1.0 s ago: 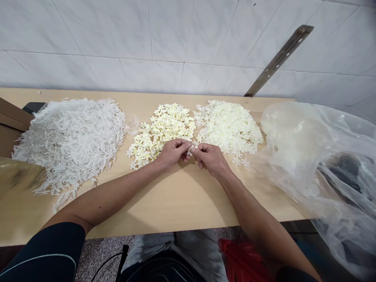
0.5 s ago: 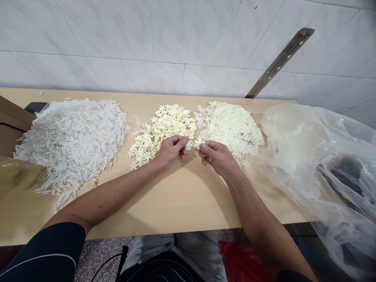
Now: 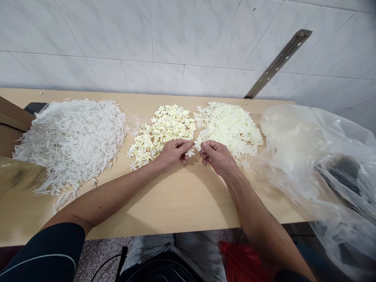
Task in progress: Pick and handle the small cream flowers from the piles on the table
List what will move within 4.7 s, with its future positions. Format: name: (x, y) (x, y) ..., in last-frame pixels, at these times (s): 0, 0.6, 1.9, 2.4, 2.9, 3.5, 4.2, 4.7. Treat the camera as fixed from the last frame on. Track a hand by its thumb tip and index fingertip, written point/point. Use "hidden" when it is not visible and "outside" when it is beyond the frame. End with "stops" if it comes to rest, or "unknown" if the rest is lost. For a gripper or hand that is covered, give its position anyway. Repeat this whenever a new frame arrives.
small cream flower: hidden hidden hidden hidden hidden (199, 149) (218, 137) hidden
right hand: (201, 143)/(204, 151) (198, 147)/(200, 153) (193, 147)/(194, 151) (198, 145)/(201, 152) (196, 148)/(202, 155) (201, 150)/(202, 154) (217, 135)/(218, 138) (199, 144)/(201, 151)

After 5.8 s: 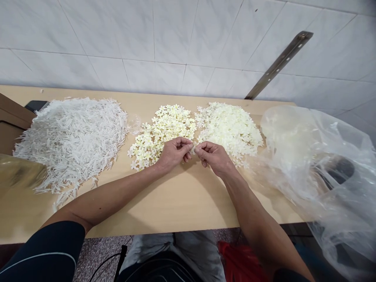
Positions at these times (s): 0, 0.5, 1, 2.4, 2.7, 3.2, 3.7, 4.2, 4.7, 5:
left hand: (196, 144)/(193, 145) (206, 175)/(209, 175) (191, 157)/(197, 156) (189, 139)/(189, 138) (190, 140)/(188, 139) (193, 147)/(193, 143) (197, 143)/(193, 141) (195, 142)/(193, 146) (197, 143)/(194, 148) (196, 142)/(193, 150)
right hand: (195, 150)/(197, 151) (239, 132)/(244, 131) (197, 145)/(194, 142) (192, 142)/(191, 140) (190, 148)/(192, 140) (193, 148)/(193, 143) (196, 146)/(196, 141) (195, 147)/(195, 143) stops

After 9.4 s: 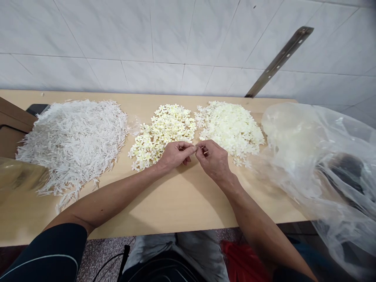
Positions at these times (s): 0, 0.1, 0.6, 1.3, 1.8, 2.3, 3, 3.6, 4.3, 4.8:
small cream flower: hidden hidden hidden (200, 146) (201, 144) (213, 145) hidden hidden hidden hidden
right hand: (199, 148)/(197, 148) (198, 147)/(196, 147) (199, 141)/(197, 149) (200, 143)/(203, 151) (204, 140)/(203, 150) (213, 134)/(214, 148) (195, 148)/(194, 146) (199, 150)/(195, 150) (199, 145)/(197, 147) (199, 149)/(195, 151)

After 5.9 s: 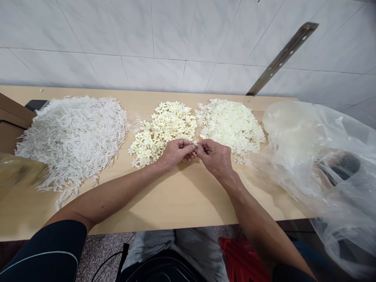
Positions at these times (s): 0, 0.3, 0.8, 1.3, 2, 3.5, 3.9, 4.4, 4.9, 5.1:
right hand: (200, 146)/(197, 147) (199, 146)/(196, 147) (197, 145)/(196, 145) (195, 145)/(197, 146) (194, 145)/(196, 146) (208, 140)/(208, 139) (197, 145)/(197, 147) (198, 146)/(197, 149) (205, 137)/(204, 143) (206, 138)/(206, 142)

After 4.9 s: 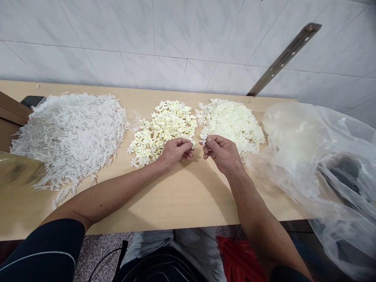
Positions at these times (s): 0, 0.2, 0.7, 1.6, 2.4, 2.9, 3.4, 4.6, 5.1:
right hand: (206, 137)/(204, 143) (207, 138)/(206, 142) (226, 135)/(227, 131) (199, 145)/(196, 148) (197, 144)/(196, 146) (201, 145)/(198, 150) (199, 145)/(197, 147) (231, 134)/(230, 130) (198, 144)/(198, 145)

